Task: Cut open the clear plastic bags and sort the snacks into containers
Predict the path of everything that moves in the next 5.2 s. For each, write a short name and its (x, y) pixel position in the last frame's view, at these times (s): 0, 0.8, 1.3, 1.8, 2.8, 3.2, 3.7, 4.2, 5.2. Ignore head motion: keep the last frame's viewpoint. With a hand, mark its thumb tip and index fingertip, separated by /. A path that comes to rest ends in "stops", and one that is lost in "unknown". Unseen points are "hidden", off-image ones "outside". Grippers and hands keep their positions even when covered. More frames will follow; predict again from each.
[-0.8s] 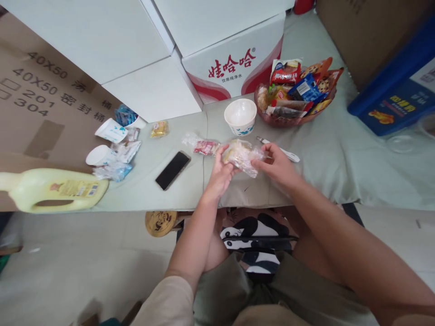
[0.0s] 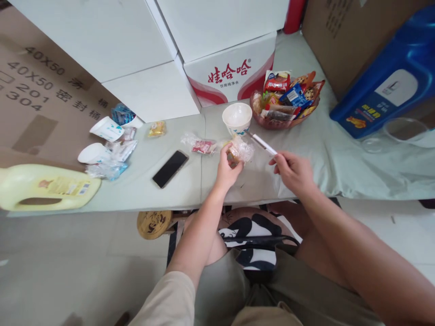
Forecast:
yellow snack packet: (234, 154) (253, 155) (252, 166) (255, 169) (255, 169) (247, 172) (256, 169) (275, 65) (266, 89)
clear plastic bag: (240, 150) (256, 157) (242, 165) (247, 164) (250, 177) (250, 189) (243, 181) (248, 182) (241, 181)
white utility knife: (265, 146) (280, 147) stops
left hand: (245, 161)/(233, 145) (257, 172)/(247, 154) (233, 158)/(230, 153) (217, 165)/(221, 160) (226, 203)/(226, 208) (236, 181)/(238, 172) (226, 161)/(227, 166) (228, 166)/(231, 169) (224, 165)/(225, 159)
right hand: (274, 155)/(269, 164) (287, 153)/(285, 152) (263, 174)/(256, 159) (290, 160)/(282, 152) (268, 183)/(277, 192) (265, 175)/(262, 161) (257, 180)/(256, 159) (275, 62)/(273, 63) (254, 184)/(249, 181)

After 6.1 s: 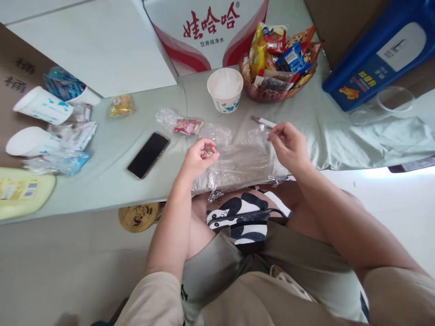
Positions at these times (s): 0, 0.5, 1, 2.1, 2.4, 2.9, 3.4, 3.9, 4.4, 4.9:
clear plastic bag: (238, 163) (239, 168) (242, 162) (242, 154) (246, 150) (238, 152) (234, 155) (232, 154) (238, 160) (244, 171)
left hand: (218, 155)/(215, 148) (217, 160)/(217, 150) (219, 160)/(217, 150) (198, 137)/(191, 130) (210, 147)/(198, 130) (200, 142)/(185, 124) (191, 144)/(183, 138) (192, 148)/(192, 143) (191, 156)/(183, 162) (205, 144)/(198, 153)
right hand: (270, 136)/(270, 137) (261, 144)/(263, 141) (279, 124)/(281, 130) (296, 116)/(296, 123) (302, 116)/(304, 112) (276, 141)/(285, 122) (272, 147)/(279, 125) (271, 149)/(270, 137) (284, 143)/(290, 148) (277, 150)/(274, 152)

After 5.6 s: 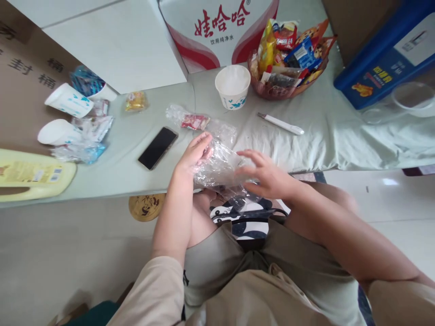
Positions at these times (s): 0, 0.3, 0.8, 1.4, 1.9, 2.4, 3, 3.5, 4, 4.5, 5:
clear plastic bag: (223, 170) (221, 176) (239, 155) (244, 149) (241, 160) (237, 150) (235, 148) (249, 133) (253, 124) (223, 86) hidden
left hand: (216, 134)/(210, 142) (219, 138)/(214, 147) (222, 139)/(234, 138) (235, 150)/(237, 145) (223, 144)/(220, 154) (235, 150)/(231, 140) (221, 142)/(216, 148) (252, 142)/(245, 129) (258, 125)/(249, 121) (218, 91)/(216, 93) (228, 93)/(229, 92)
right hand: (244, 182)/(233, 173) (235, 186)/(235, 181) (243, 155)/(248, 156) (252, 149)/(250, 141) (266, 136)/(259, 127) (249, 147)/(253, 137) (251, 138)/(252, 144) (252, 136)/(252, 140) (256, 130)/(261, 129) (266, 125)/(265, 127) (259, 129)/(258, 130)

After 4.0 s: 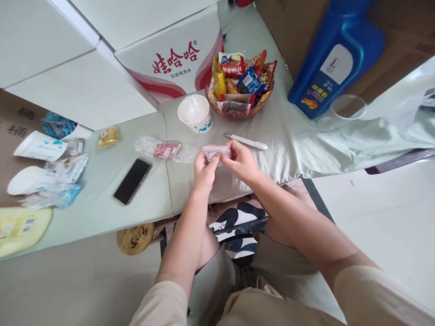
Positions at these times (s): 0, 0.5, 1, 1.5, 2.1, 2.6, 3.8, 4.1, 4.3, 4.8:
clear plastic bag: (216, 151) (178, 125) hidden hidden hidden hidden hidden hidden hidden hidden
red snack packet: (167, 150) (167, 150) (167, 150) (167, 150) (174, 154) (204, 170) (203, 167) (199, 162) (190, 161) (174, 156)
clear plastic bag: (166, 150) (166, 150) (166, 150) (166, 150) (178, 154) (201, 165) (203, 166) (201, 162) (193, 161) (174, 156)
white utility knife: (247, 141) (247, 141) (247, 141) (247, 141) (247, 141) (247, 141) (247, 141) (242, 141) (242, 143) (225, 158)
left hand: (220, 153)/(214, 148) (175, 129)/(171, 133) (195, 121)/(196, 120) (189, 106)/(192, 106) (181, 160)/(183, 150) (200, 166)/(190, 159) (201, 166)/(201, 165) (204, 170)/(196, 160) (197, 166)/(179, 153) (180, 159)/(165, 158)
right hand: (220, 157)/(225, 155) (227, 151)/(228, 153) (223, 156)/(222, 156) (225, 152)/(225, 152) (223, 164)/(222, 164) (211, 171)/(208, 163) (216, 168)/(202, 166) (240, 147)/(234, 138) (245, 147)/(242, 143) (227, 160)/(226, 165)

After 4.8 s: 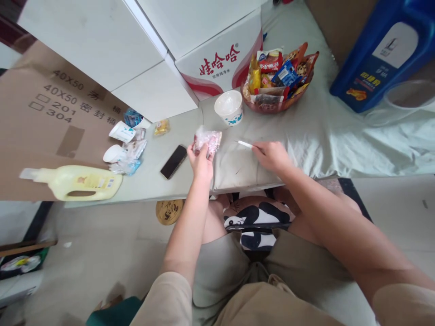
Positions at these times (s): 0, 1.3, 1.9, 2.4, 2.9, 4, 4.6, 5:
red snack packet: (207, 142) (238, 162) (233, 160) (231, 161) (235, 159) (250, 156) (280, 88) (272, 59)
clear plastic bag: (207, 141) (242, 154) (233, 155) (229, 160) (233, 155) (230, 159) (228, 154) (229, 151)
white utility knife: (251, 147) (269, 139) stops
left hand: (212, 143)/(200, 143) (219, 163)/(214, 150) (210, 143)/(206, 150) (214, 142)/(210, 149) (219, 150)/(219, 154) (229, 148)/(229, 155) (220, 147)/(220, 151) (221, 145)/(220, 148)
right hand: (253, 148)/(251, 154) (269, 145)/(270, 121) (249, 157)/(248, 161) (241, 162)/(239, 166) (244, 161)/(241, 163) (247, 161)/(247, 151) (288, 85)/(295, 75) (271, 58)/(284, 55)

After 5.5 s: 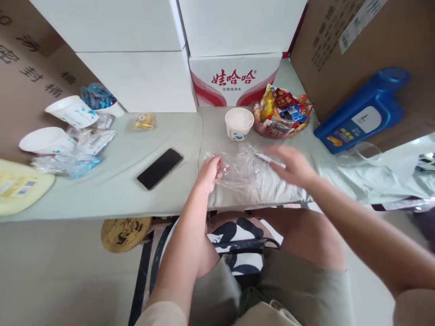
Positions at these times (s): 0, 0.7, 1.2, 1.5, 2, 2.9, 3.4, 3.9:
clear plastic bag: (246, 174) (250, 180) (245, 182) (247, 184) (259, 181) (253, 181) (251, 184) (254, 201)
left hand: (220, 158)/(220, 162) (244, 209)/(252, 204) (221, 179)/(220, 182) (223, 187)/(220, 179) (221, 181)/(218, 182) (218, 171)/(215, 175) (224, 177)/(220, 167) (238, 186)/(235, 166)
right hand: (270, 159)/(264, 150) (262, 195)/(258, 180) (262, 215)/(254, 190) (271, 192)/(268, 193) (286, 183)/(287, 175) (291, 178)/(287, 178) (282, 185)/(283, 166) (258, 199)/(251, 173)

